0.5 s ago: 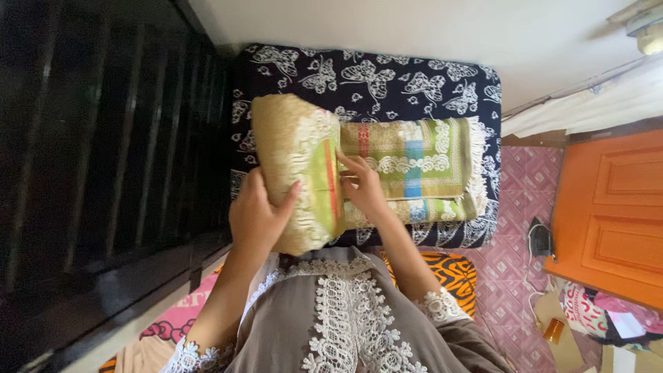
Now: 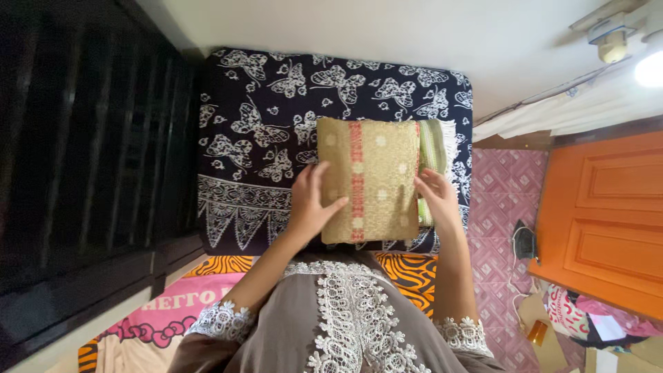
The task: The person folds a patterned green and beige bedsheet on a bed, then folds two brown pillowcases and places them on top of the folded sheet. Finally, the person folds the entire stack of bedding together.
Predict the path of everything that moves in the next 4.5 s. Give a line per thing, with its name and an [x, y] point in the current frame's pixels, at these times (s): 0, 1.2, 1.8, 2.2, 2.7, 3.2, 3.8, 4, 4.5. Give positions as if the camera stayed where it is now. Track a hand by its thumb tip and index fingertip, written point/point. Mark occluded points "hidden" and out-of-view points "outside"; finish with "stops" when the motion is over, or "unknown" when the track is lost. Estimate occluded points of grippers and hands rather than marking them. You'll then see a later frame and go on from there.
green and beige patterned bedsheet: [373, 180] [461, 186] [456, 151] [317, 106] [254, 86] [255, 82] stops
left hand: [345, 200]/[327, 172] [431, 187]/[409, 172] [398, 183]/[384, 150] [249, 156]/[269, 144] [194, 138]/[211, 129] [190, 140]/[208, 139] [255, 138]/[239, 110] [255, 143]/[233, 115] [289, 196]/[269, 164]
right hand: [418, 179]/[420, 168] [492, 194]/[493, 165] [510, 170]/[483, 151] [376, 123]/[358, 121] [304, 89]/[292, 96] [302, 92]/[307, 84] [260, 131]/[268, 99] [270, 137]/[285, 105] [324, 184]/[343, 155]

